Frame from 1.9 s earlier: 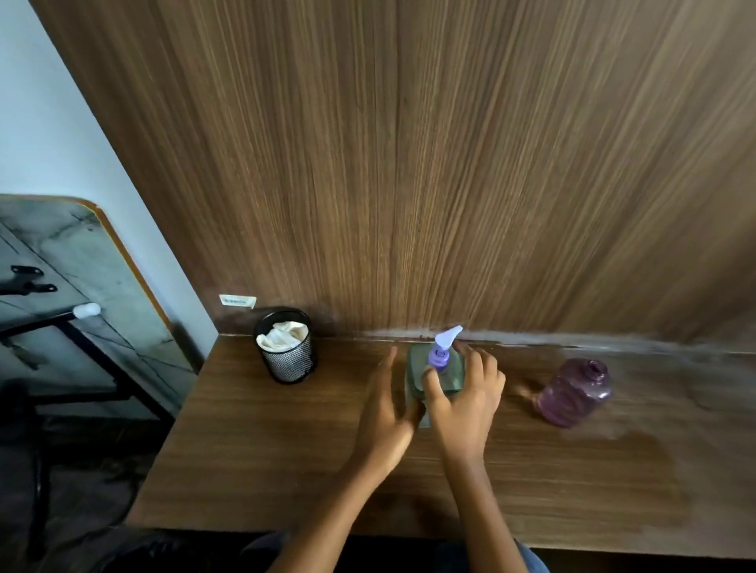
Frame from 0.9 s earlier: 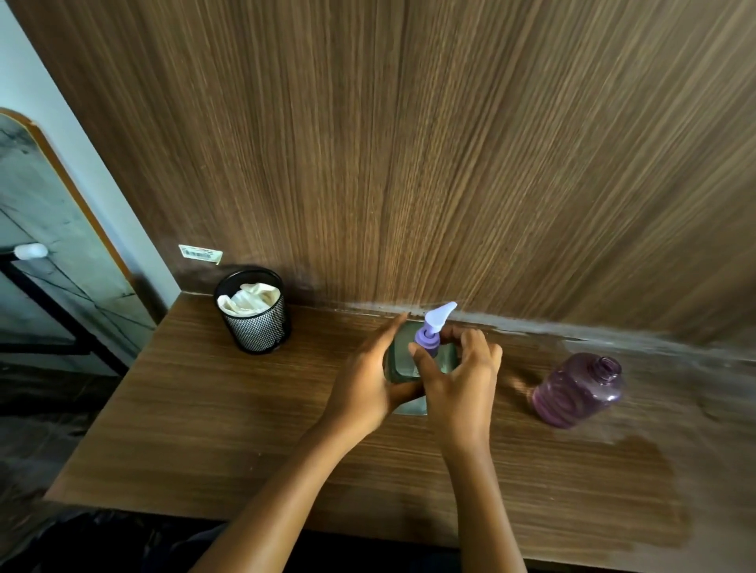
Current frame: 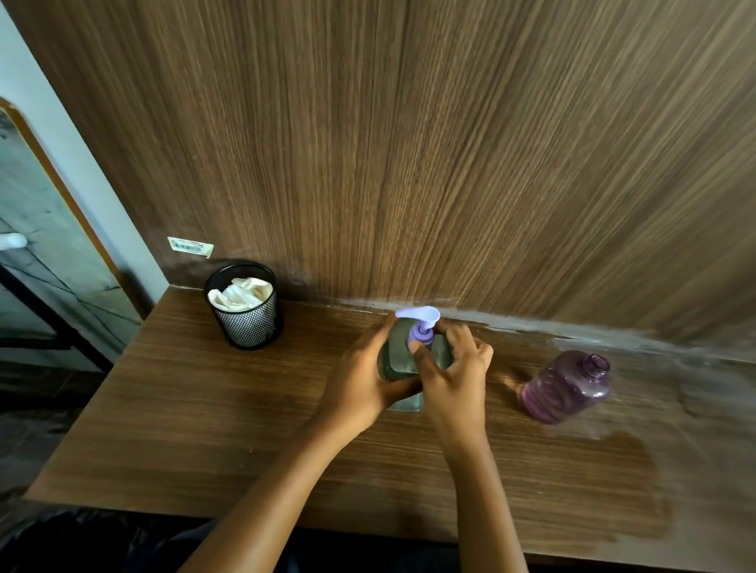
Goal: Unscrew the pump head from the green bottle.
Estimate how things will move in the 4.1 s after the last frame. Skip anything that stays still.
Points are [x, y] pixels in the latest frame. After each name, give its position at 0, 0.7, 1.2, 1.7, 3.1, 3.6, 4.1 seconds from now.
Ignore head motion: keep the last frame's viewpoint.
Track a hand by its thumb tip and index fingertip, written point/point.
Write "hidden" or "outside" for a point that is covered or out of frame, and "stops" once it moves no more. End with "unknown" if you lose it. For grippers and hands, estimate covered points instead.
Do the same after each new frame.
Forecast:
lavender pump head: [424, 324] [424, 325] [437, 313] [431, 312] [424, 313] [424, 316] [432, 316]
square green bottle: [409, 364] [410, 366] [410, 390] [407, 383] stops
left hand: [436, 379]/[422, 317] [418, 393]/[398, 319] [414, 378]/[399, 327] [406, 378]/[394, 324] [414, 390]/[401, 328] stops
right hand: [410, 339]/[416, 327] [410, 342]/[419, 329] [424, 332]/[439, 309] [424, 337]/[437, 302] [405, 332]/[428, 304] [425, 340]/[429, 307] [410, 335]/[417, 321]

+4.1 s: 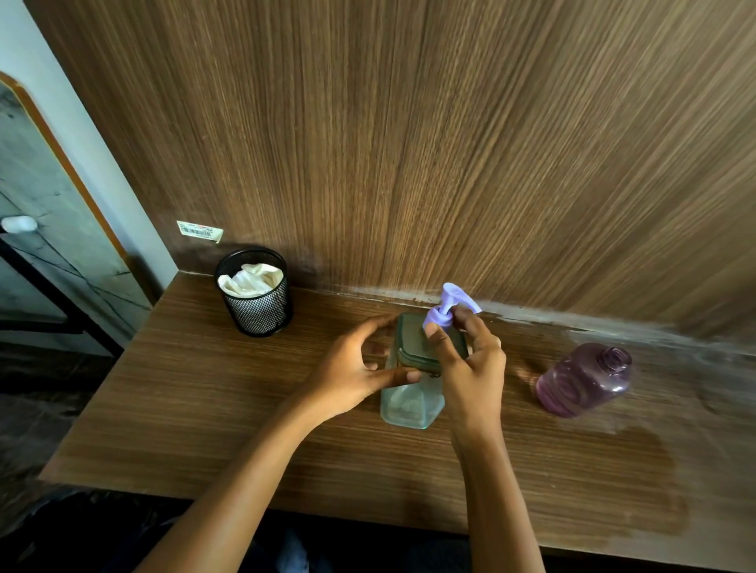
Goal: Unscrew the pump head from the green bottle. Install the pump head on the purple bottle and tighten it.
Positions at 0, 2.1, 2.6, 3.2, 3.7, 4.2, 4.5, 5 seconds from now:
lavender pump head: [448, 305] hidden outside outside [630, 333] [578, 348] [572, 359] [574, 362]
round purple bottle: [582, 379] [582, 379] [538, 389] [539, 396] [543, 398] [535, 397] stops
left hand: [426, 378]/[410, 316] [620, 416]/[568, 329] [566, 426]/[548, 362] [558, 415]/[539, 338] [555, 413]/[558, 357] [542, 412]/[543, 356] [543, 412]/[546, 359] [539, 409]/[547, 363]

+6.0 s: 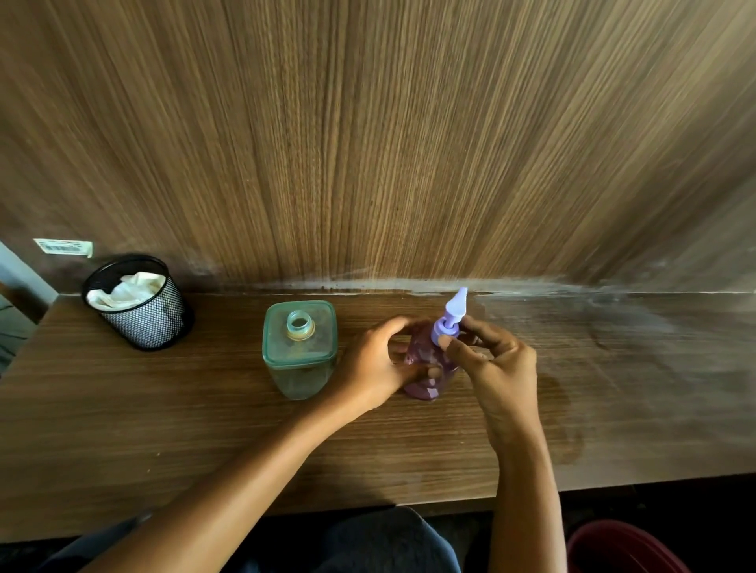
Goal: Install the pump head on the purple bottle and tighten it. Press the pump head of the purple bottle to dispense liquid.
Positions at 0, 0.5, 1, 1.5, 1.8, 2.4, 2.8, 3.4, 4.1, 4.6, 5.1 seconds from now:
lavender pump head: [451, 318] [451, 322] [450, 323] [448, 316] [448, 319] [452, 320] [452, 322] [452, 322] [452, 323] [489, 309] [488, 314]
square green bottle: [300, 347] [300, 347] [300, 347] [300, 347] [300, 347] [300, 347] [300, 347] [300, 347] [300, 347] [288, 341] [266, 337]
round purple bottle: [430, 362] [431, 362] [429, 361] [428, 362] [429, 362] [429, 363] [429, 363] [429, 362] [432, 363] [466, 345] [462, 350]
left hand: [437, 374]/[431, 326] [442, 374]/[437, 323] [439, 372]/[434, 320] [447, 372]/[437, 319] [445, 374]/[430, 322] [445, 372]/[430, 320] [443, 372]/[432, 323] [439, 370]/[425, 313] [321, 374]/[278, 265] [298, 373]/[280, 286] [277, 364]/[256, 282]
right hand: [440, 339]/[444, 316] [446, 345]/[446, 317] [437, 349]/[449, 296] [435, 335]/[453, 320] [439, 345]/[431, 320] [443, 343]/[448, 317] [437, 344]/[446, 309] [437, 347]/[441, 326] [417, 373]/[438, 329] [438, 335]/[494, 324] [447, 352]/[504, 306]

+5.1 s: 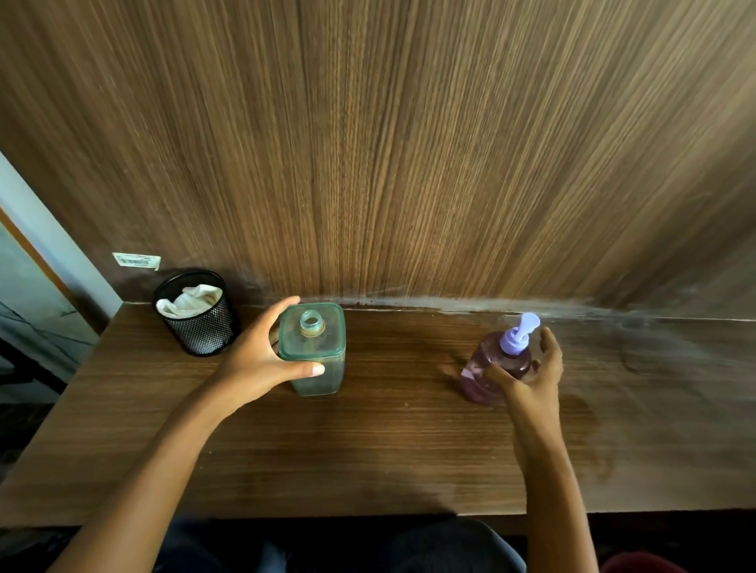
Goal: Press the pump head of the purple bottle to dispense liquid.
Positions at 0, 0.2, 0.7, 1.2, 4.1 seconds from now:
left hand: [322, 373]/[305, 297] [324, 373]/[298, 292] [325, 374]/[297, 293] [340, 364]/[277, 269] unknown
right hand: [480, 369]/[535, 326] [491, 371]/[506, 332] [487, 350]/[528, 336] [540, 303]/[508, 330] [535, 304]/[494, 323]

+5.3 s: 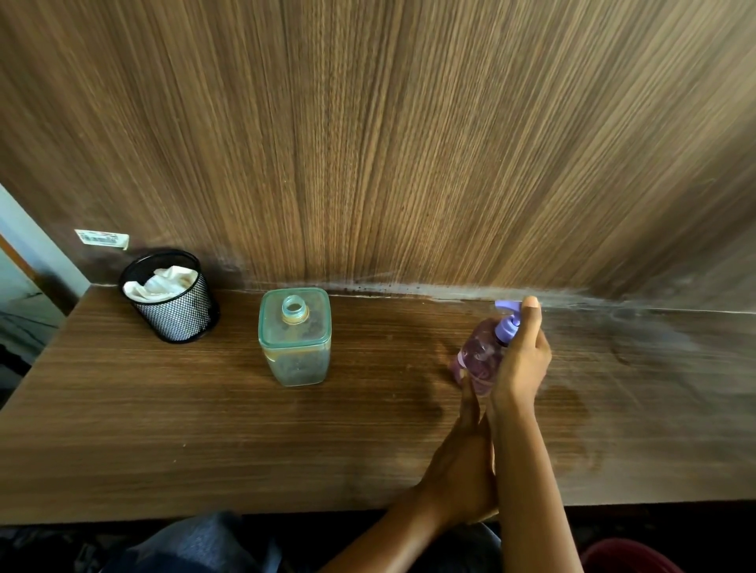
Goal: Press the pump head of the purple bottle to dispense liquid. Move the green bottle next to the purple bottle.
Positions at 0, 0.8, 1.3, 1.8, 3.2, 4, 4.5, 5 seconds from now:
lavender pump head: [510, 319] [509, 319] [516, 318] [515, 319] [545, 270] stops
square green bottle: [295, 336] [295, 336] [295, 336] [295, 336] [298, 330] [490, 332] [551, 349] [550, 356]
round purple bottle: [482, 356] [482, 355] [489, 355] [490, 354] [519, 307] stops
left hand: [522, 432]/[499, 389] [526, 462]/[497, 371] [485, 444]/[502, 394] [260, 380]/[247, 365] [305, 361]/[256, 292] [371, 345]/[366, 305] [346, 352]/[363, 336] [335, 356]/[351, 339]
right hand: [528, 295]/[488, 315] [528, 297]/[490, 307] [543, 304]/[500, 316] [468, 361]/[518, 330] [509, 336]/[541, 316] [457, 362]/[532, 308] [526, 374]/[601, 322] [532, 380]/[624, 332]

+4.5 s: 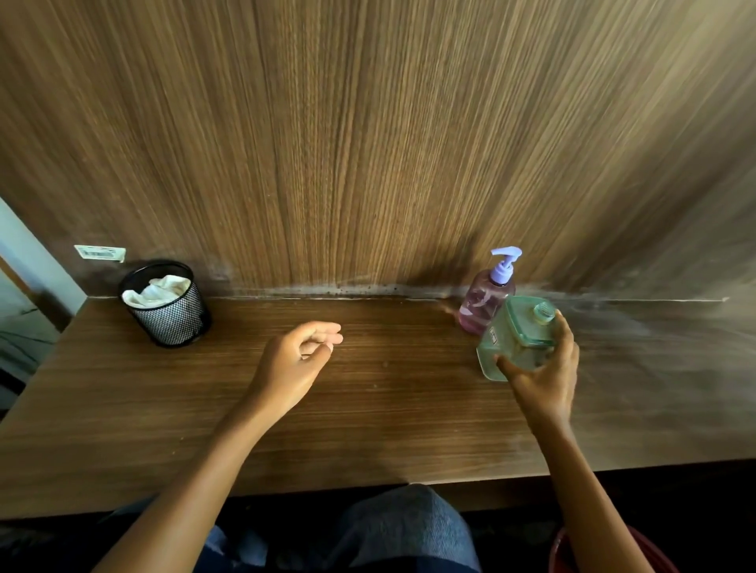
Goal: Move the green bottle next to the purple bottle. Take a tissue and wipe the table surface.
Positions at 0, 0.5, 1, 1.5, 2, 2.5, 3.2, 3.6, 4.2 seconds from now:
white paper tissue: hidden hidden [135, 290] [145, 291] [150, 264] [166, 307] [185, 310] [241, 338] [303, 348]
left hand: [329, 344]/[343, 330] [319, 349]/[333, 333] [190, 330]/[197, 313] [149, 314]/[139, 307] [128, 305]/[124, 294] [169, 292]/[155, 279] [163, 305]/[151, 290] [262, 314]/[259, 311] [283, 306]/[285, 311]
right hand: [492, 359]/[553, 309] [496, 363]/[570, 315] [272, 329]/[263, 323] [176, 279]/[165, 266] [178, 249]/[173, 247] [191, 281]/[191, 269] [228, 279]/[218, 283] [269, 296]/[264, 299] [339, 301]/[338, 303]

